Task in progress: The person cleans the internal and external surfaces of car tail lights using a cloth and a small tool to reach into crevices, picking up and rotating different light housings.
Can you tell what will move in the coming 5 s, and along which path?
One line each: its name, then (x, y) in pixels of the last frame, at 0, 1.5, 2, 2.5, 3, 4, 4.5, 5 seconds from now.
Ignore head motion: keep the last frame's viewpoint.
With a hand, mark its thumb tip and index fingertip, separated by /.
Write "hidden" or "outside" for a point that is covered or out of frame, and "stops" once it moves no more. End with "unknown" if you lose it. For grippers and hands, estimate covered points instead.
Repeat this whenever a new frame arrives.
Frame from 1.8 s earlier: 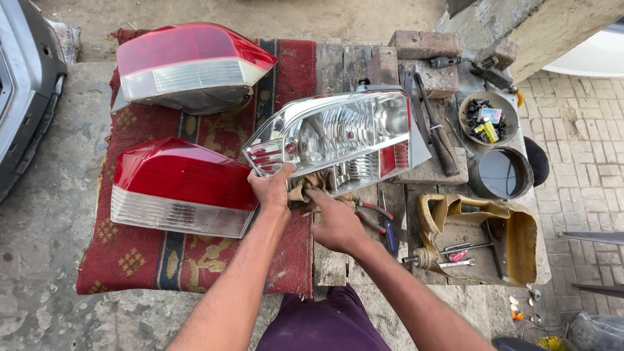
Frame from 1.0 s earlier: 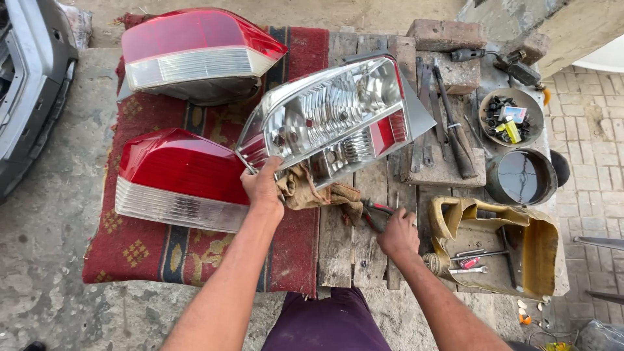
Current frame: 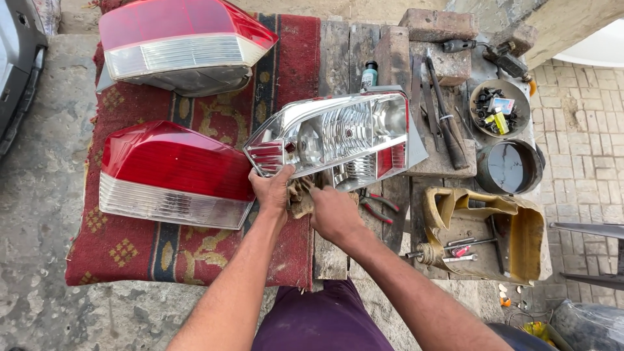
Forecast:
chrome tail light housing: (336, 138) (342, 122) (343, 119) (346, 112) (343, 111) stops
tan cleaning cloth: (301, 197) (306, 179) (310, 183) (320, 177) (317, 176) (319, 176) (320, 174) (323, 175)
blue-handled screwdriver: (312, 187) hidden (327, 181) hidden hidden (336, 159) (340, 169) (341, 165)
left hand: (291, 169)/(264, 169) (296, 147)/(247, 129) (302, 144)/(252, 128) (315, 136)/(258, 120) (314, 136)/(258, 121) (311, 132)/(250, 120) (305, 131)/(249, 123) (305, 131)/(251, 127)
right hand: (313, 211)/(314, 205) (313, 196)/(307, 192) (320, 190)/(317, 189) (339, 182)/(336, 175) (338, 178)/(334, 172) (338, 180)/(331, 171) (341, 176)/(331, 167) (343, 170)/(335, 158)

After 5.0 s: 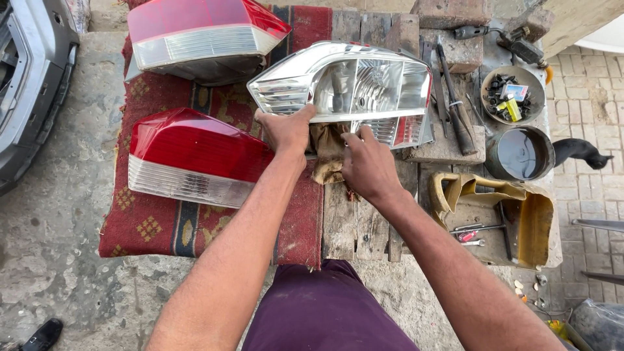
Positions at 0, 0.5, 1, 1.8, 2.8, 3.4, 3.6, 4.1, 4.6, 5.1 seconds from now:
tan cleaning cloth: (329, 156) (327, 155) (330, 156) (328, 155) (323, 156) (325, 158) (322, 159) (318, 157) (314, 155) (312, 151)
blue-handled screwdriver: (346, 148) (348, 143) (350, 152) (347, 158) hidden (348, 151) (338, 157) (338, 155) (327, 156) (336, 155)
right hand: (348, 152)/(341, 140) (340, 150)/(337, 141) (350, 158)/(341, 151) (344, 160)/(336, 155) (339, 160)/(332, 145) (346, 161)/(341, 148) (337, 167)/(332, 157) (333, 160)/(326, 150) (323, 159)/(318, 148) (326, 158)/(319, 150)

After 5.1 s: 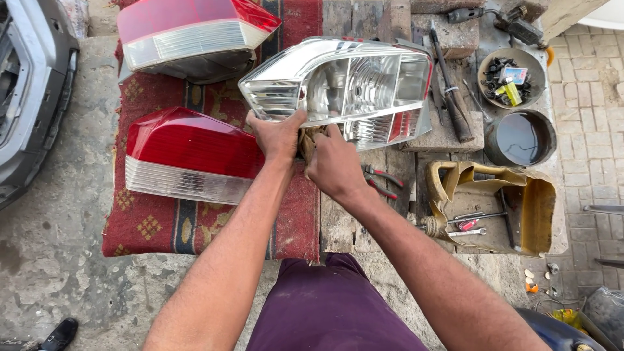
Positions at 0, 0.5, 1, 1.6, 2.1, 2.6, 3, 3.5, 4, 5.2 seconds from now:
tan cleaning cloth: (306, 148) (316, 153) (308, 153) (308, 155) (304, 155) (308, 157) (304, 165) (313, 161) (313, 162) (308, 161)
blue-handled screwdriver: (330, 152) (339, 151) (320, 154) (318, 155) (316, 157) (328, 152) (325, 158) (338, 151) hidden (324, 154)
left hand: (309, 109)/(257, 107) (303, 117)/(259, 113) (303, 120)/(261, 115) (302, 118)/(258, 115) (307, 119)/(261, 113) (299, 123)/(263, 119) (298, 121)/(259, 118) (302, 122)/(262, 113) (305, 118)/(260, 107) (304, 121)/(257, 114)
right hand: (320, 155)/(313, 147) (328, 157)/(324, 148) (318, 157)/(314, 147) (318, 160)/(312, 153) (312, 161)/(305, 153) (320, 155)/(318, 145) (317, 162)/(309, 157) (336, 158)/(330, 152) (348, 163)/(332, 153) (322, 168)/(311, 163)

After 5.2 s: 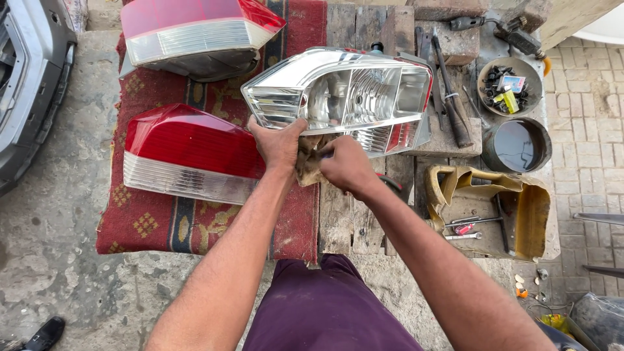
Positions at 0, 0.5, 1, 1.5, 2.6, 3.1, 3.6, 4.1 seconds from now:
right hand: (323, 169)/(312, 163) (334, 166)/(332, 161) (329, 162)/(322, 153) (318, 170)/(308, 160) (327, 170)/(324, 157) (335, 164)/(327, 159) (315, 170)/(305, 162) (323, 167)/(320, 165)

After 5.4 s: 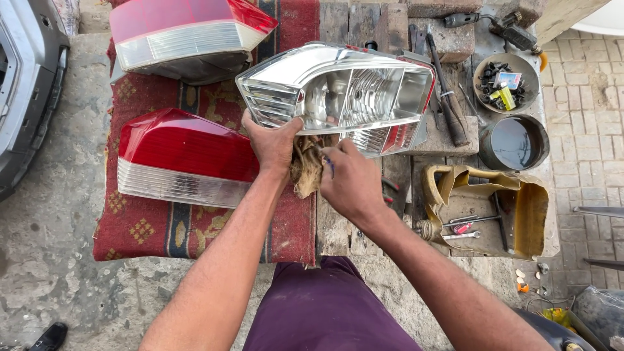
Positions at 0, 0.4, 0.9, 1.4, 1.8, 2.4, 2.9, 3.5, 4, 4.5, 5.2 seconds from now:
chrome tail light housing: (341, 98) (343, 98) (345, 97) (342, 94) (341, 96) (337, 91) (341, 91) (347, 93) (349, 100) (353, 96) (360, 90)
blue-handled screwdriver: (329, 164) (313, 161) (323, 155) (324, 161) (309, 160) (310, 164) (313, 164) (311, 158) (313, 159) (318, 158) (323, 159)
left hand: (303, 122)/(256, 109) (306, 123)/(257, 106) (304, 123)/(256, 105) (300, 117)/(251, 102) (301, 120)/(254, 104) (296, 116)/(247, 104) (299, 117)/(254, 109) (299, 119)/(257, 113) (302, 124)/(261, 116) (302, 119)/(263, 116) (310, 116)/(270, 116)
right hand: (326, 167)/(319, 155) (314, 170)/(309, 164) (322, 164)/(314, 163) (320, 165)/(314, 152) (309, 165)/(299, 159) (302, 168)/(294, 161) (306, 168)/(301, 160) (304, 166)/(295, 158) (310, 169)/(302, 163) (310, 165)/(305, 155) (320, 160)/(317, 146)

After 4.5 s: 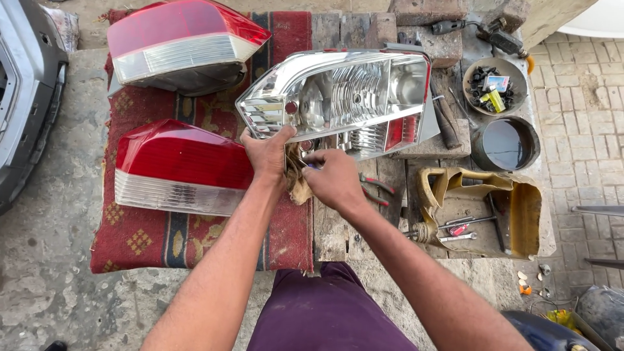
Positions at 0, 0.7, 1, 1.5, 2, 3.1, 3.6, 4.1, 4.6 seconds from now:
blue-handled screwdriver: (310, 166) (314, 167) (314, 170) (311, 177) (329, 165) (318, 164) (309, 158) hidden hidden
right hand: (302, 173)/(297, 163) (311, 167)/(308, 154) (310, 174)/(303, 165) (308, 180)/(302, 168) (318, 171)/(315, 161) (308, 164)/(306, 152) (304, 163)/(304, 153) (310, 175)/(308, 181) (318, 168)/(310, 171)

